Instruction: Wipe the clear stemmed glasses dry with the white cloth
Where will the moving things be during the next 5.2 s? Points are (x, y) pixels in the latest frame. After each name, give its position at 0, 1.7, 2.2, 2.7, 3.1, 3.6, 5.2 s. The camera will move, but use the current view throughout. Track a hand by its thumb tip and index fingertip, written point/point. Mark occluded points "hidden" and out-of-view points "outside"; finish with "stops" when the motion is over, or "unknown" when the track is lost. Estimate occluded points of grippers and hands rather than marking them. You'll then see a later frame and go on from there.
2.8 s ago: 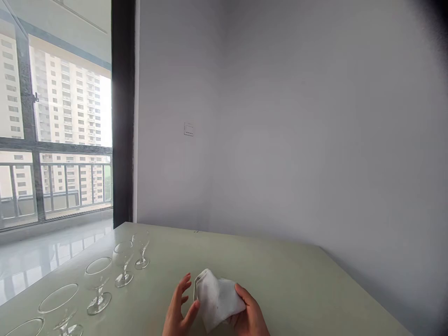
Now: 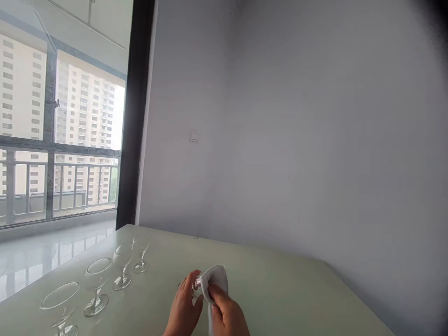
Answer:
white cloth: (216, 289) (202, 321) (205, 309) (211, 308) (210, 312) (207, 311) (241, 300)
clear stemmed glass: (200, 285) (202, 307) (204, 296) (210, 291) (206, 298) (205, 295) (210, 316)
left hand: (195, 297)/(200, 275) (192, 311)/(204, 290) (191, 292)/(202, 283) (196, 297)/(202, 285) (198, 303)/(200, 294) (194, 296)/(199, 289) (198, 321)/outside
right hand: (213, 307)/(205, 282) outside/(204, 317) (211, 293)/(208, 302) (217, 298)/(213, 301) (216, 322)/(213, 312) (211, 311)/(207, 301) (258, 309)/(236, 311)

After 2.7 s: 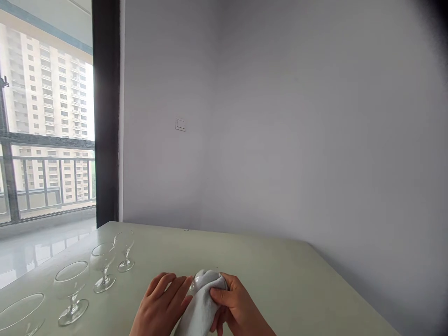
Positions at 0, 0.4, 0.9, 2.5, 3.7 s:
white cloth: (202, 304) (201, 308) (198, 308) (232, 293) (201, 303)
clear stemmed glass: (200, 286) (196, 293) (195, 291) (201, 312) (187, 279)
left hand: (185, 293)/(192, 281) (188, 299)/(190, 290) (184, 293)/(188, 285) (187, 321)/(194, 335) (194, 289)/(185, 294)
right hand: (207, 294)/(204, 297) (206, 318)/(204, 308) (202, 308)/(197, 297) (250, 301)/(227, 306) outside/(198, 285)

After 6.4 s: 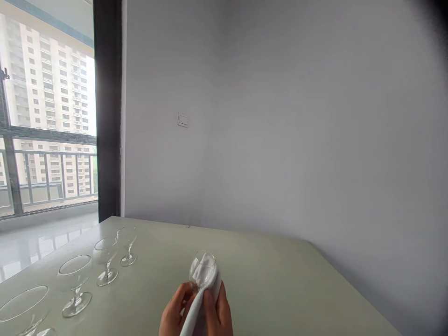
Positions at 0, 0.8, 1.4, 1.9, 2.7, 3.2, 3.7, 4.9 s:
white cloth: hidden (201, 287) (209, 288) (197, 307) (191, 305) (195, 303) (172, 334) hidden
clear stemmed glass: (201, 278) (181, 288) (178, 278) (183, 287) (174, 274) (172, 274) (164, 271) (270, 256)
left hand: (201, 295)/(198, 293) (198, 292)/(196, 283) (186, 284)/(180, 265) (185, 302)/(191, 271) (176, 269)/(177, 261) (171, 270)/(173, 260) (169, 266)/(165, 255) (194, 293)/(192, 275)

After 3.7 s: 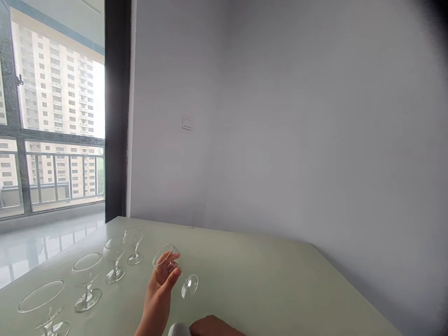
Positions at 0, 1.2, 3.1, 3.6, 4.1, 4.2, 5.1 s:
white cloth: (179, 330) hidden hidden outside (237, 306) (234, 301) (206, 316)
clear stemmed glass: (173, 268) (273, 257) stops
clear stemmed glass: (45, 308) (45, 308) hidden hidden (190, 280) (199, 278) (205, 293)
left hand: (176, 265)/(172, 254) (199, 292)/(197, 274) unknown
right hand: outside (269, 263)/(269, 266) unknown

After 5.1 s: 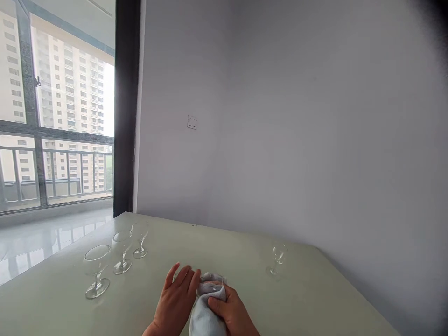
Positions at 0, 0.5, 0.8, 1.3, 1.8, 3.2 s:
white cloth: (207, 310) (203, 302) (207, 304) (208, 303) (211, 308) (241, 278)
clear stemmed glass: (206, 287) (204, 292) (203, 296) (204, 292) (207, 292) (205, 280)
left hand: (187, 283)/(200, 273) (185, 286)/(199, 281) (187, 284)/(199, 282) (197, 295)/(196, 292) (199, 292)/(201, 285) (202, 285)/(212, 287)
right hand: (207, 303)/(202, 288) (204, 317)/(197, 300) (202, 331)/(197, 300) (208, 315)/(208, 292) (212, 314)/(210, 291) (249, 273)/(239, 263)

